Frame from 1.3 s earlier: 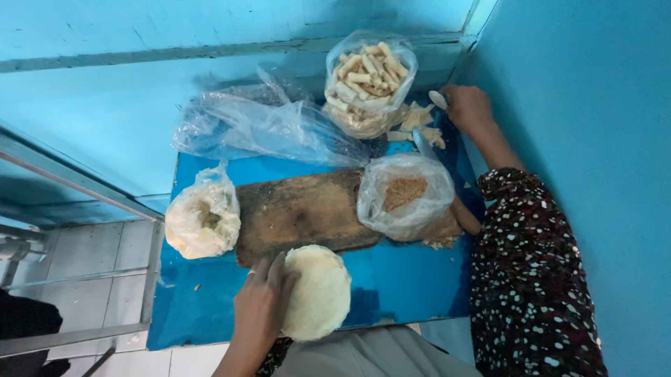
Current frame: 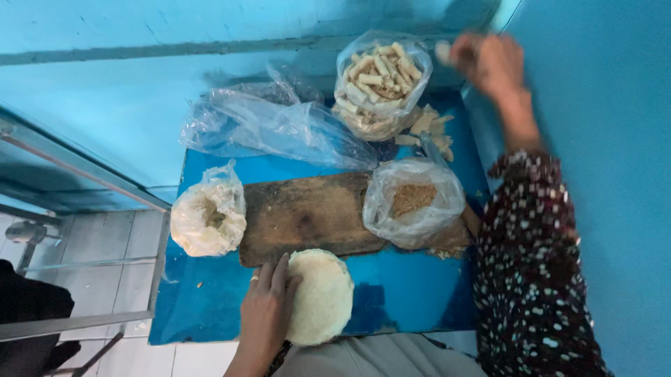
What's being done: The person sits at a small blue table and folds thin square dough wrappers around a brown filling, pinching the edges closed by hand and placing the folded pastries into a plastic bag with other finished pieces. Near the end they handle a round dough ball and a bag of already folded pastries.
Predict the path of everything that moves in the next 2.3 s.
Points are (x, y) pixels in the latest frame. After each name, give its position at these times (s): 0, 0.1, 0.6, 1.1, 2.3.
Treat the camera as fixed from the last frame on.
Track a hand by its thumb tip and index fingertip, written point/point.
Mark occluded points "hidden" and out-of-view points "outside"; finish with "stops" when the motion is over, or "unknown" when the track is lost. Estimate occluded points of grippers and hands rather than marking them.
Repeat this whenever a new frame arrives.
white plastic spoon: (446, 52) (442, 27) (430, 36) stops
torn dough wrapper scraps: (426, 120) (426, 120) (426, 120) (425, 121) (427, 137)
right hand: (456, 66)/(456, 58) (455, 38)/(453, 29) (447, 35)/(438, 24) (431, 112)/(433, 101) (439, 91)/(438, 83)

